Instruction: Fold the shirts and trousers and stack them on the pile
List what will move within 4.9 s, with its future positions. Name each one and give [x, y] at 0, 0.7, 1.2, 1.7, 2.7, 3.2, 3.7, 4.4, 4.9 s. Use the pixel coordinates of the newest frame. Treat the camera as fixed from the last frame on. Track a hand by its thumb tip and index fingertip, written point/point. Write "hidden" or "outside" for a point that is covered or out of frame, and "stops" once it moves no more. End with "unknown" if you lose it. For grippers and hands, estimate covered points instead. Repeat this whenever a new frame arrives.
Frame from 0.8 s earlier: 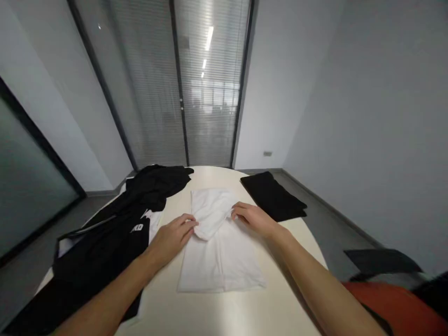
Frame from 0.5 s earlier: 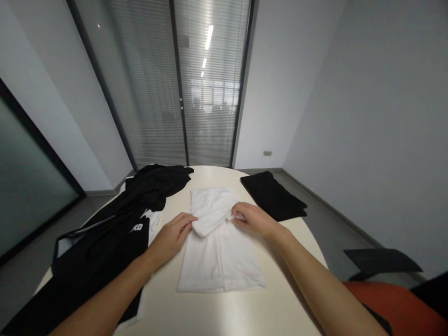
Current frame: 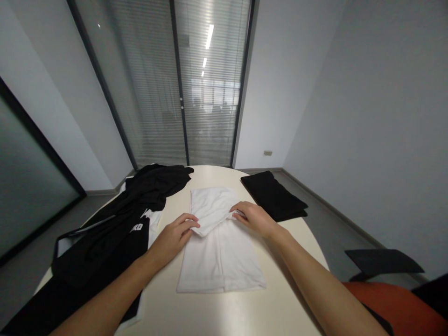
left hand: [190, 230]/[199, 229] [189, 253]/[196, 248] [195, 256]/[197, 245] [192, 249]/[197, 248] [196, 300]/[211, 254] [200, 261]/[209, 237] [193, 212]/[189, 200] [195, 196]/[192, 195] [197, 192]/[195, 190]
right hand: [235, 214]/[231, 213] [237, 266]/[230, 251] [245, 257]/[239, 250] [225, 258]/[214, 224] [223, 244]/[217, 229] [228, 219]/[225, 205] unknown

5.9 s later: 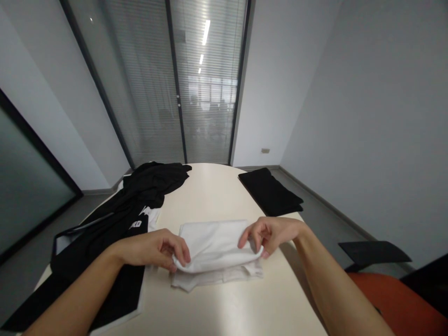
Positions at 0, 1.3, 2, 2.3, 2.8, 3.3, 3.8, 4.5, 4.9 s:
white shirt: [216, 250] [213, 242] [210, 238] [214, 233] [214, 244] [213, 244] [237, 222] [243, 214] [219, 214]
left hand: [177, 274]/[184, 269] [190, 220]/[191, 218] [199, 232]/[194, 213] [193, 224]/[190, 211] [194, 214]/[195, 210] [194, 212]/[195, 203] [193, 220]/[192, 211] [194, 216]/[196, 214] [189, 210]/[201, 212]
right hand: [267, 261]/[261, 253] [231, 216]/[233, 218] [218, 245]/[212, 216] [230, 215]/[228, 207] [234, 222]/[233, 223] [215, 223]/[218, 223] [239, 202]/[238, 199] [243, 195]/[243, 187] [207, 233]/[201, 224]

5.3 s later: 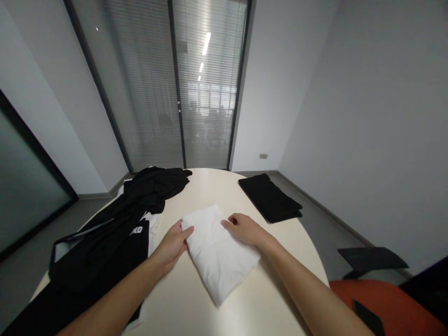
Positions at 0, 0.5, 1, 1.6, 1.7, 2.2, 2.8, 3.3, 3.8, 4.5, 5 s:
white shirt: [218, 251] [216, 245] [233, 229] [261, 185] [268, 188] [268, 192] stops
black Nike T-shirt: [109, 231] [109, 231] [109, 231] [109, 231] [109, 231] [109, 231] [109, 231] [109, 231] [112, 229] [152, 211] [180, 220]
left hand: [198, 227]/[197, 219] [195, 221]/[194, 212] [195, 232]/[192, 216] [196, 237]/[195, 218] [196, 238]/[195, 219] [197, 238]/[196, 220] [197, 238]/[197, 221] [198, 234]/[196, 218] [159, 205]/[157, 199] [198, 214]/[211, 208] [204, 205]/[198, 190]
right hand: [223, 221]/[230, 225] [220, 219]/[220, 227] [236, 205]/[234, 206] [262, 169]/[259, 168] [269, 175]/[270, 173] [272, 184]/[282, 180] [251, 188]/[256, 182] [226, 204]/[230, 201] [226, 208]/[230, 201] [220, 212]/[220, 197] [220, 207]/[219, 207]

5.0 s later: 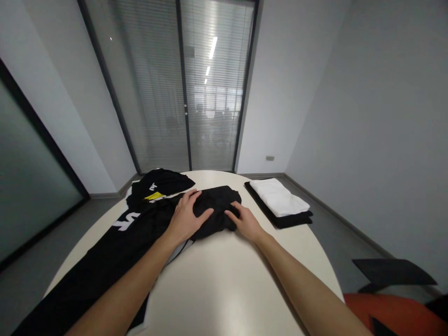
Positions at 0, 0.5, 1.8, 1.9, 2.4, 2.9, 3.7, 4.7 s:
black Nike T-shirt: [186, 224] [196, 216] [193, 228] [198, 232] [196, 247] [193, 235] [193, 222] [200, 206]
left hand: [210, 209]/[204, 194] [204, 203]/[204, 202] [196, 217]/[198, 218] [203, 217]/[206, 219] [213, 219]/[214, 216] [171, 184]/[172, 180] [180, 201]/[183, 198] [163, 195]/[168, 190]
right hand: [226, 212]/[225, 212] [228, 232]/[227, 209] [237, 216]/[238, 215] [244, 203]/[244, 200] [237, 213]/[236, 198] [247, 211]/[247, 193] [247, 222]/[237, 220] [255, 204]/[250, 203]

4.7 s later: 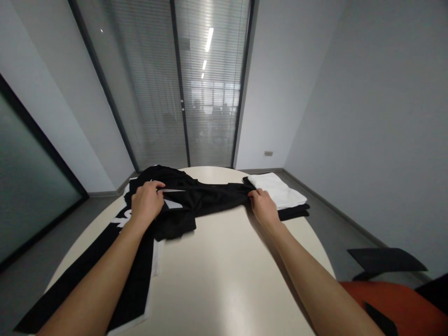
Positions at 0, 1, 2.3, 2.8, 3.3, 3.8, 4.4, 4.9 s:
black Nike T-shirt: [197, 201] [203, 214] [216, 248] [219, 251] [216, 251] [225, 252] [216, 247] [215, 251]
left hand: [161, 190]/[165, 185] [182, 193]/[182, 200] [210, 246]/[205, 212] [210, 288]/[214, 224] [208, 264]/[205, 215] [218, 306]/[221, 234] [201, 219]/[196, 205] [200, 223]/[194, 205]
right hand: [253, 198]/[248, 197] [244, 201]/[240, 196] [235, 237]/[231, 215] [230, 242]/[242, 229] [220, 231]/[225, 207] [217, 215]/[230, 203] [209, 203]/[214, 195] [221, 211]/[222, 206]

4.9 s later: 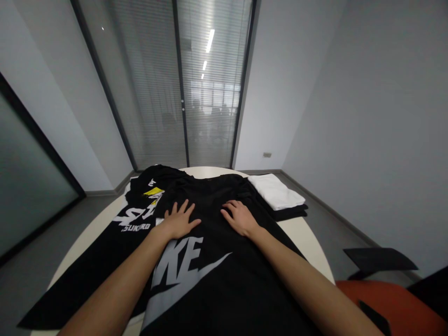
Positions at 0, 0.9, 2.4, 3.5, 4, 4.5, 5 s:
black Nike T-shirt: [216, 250] [216, 249] [219, 251] [212, 251] [209, 250] stops
left hand: [202, 223]/[196, 205] [170, 207]/[170, 205] [143, 193]/[138, 184] [145, 193]/[142, 182] [148, 197]/[141, 185] [182, 200]/[172, 194] [201, 207]/[192, 197]
right hand: [222, 211]/[223, 206] [214, 215]/[219, 203] [194, 270]/[185, 240] outside/[144, 328] outside/[140, 320] [206, 233]/[205, 212] [217, 207]/[221, 198]

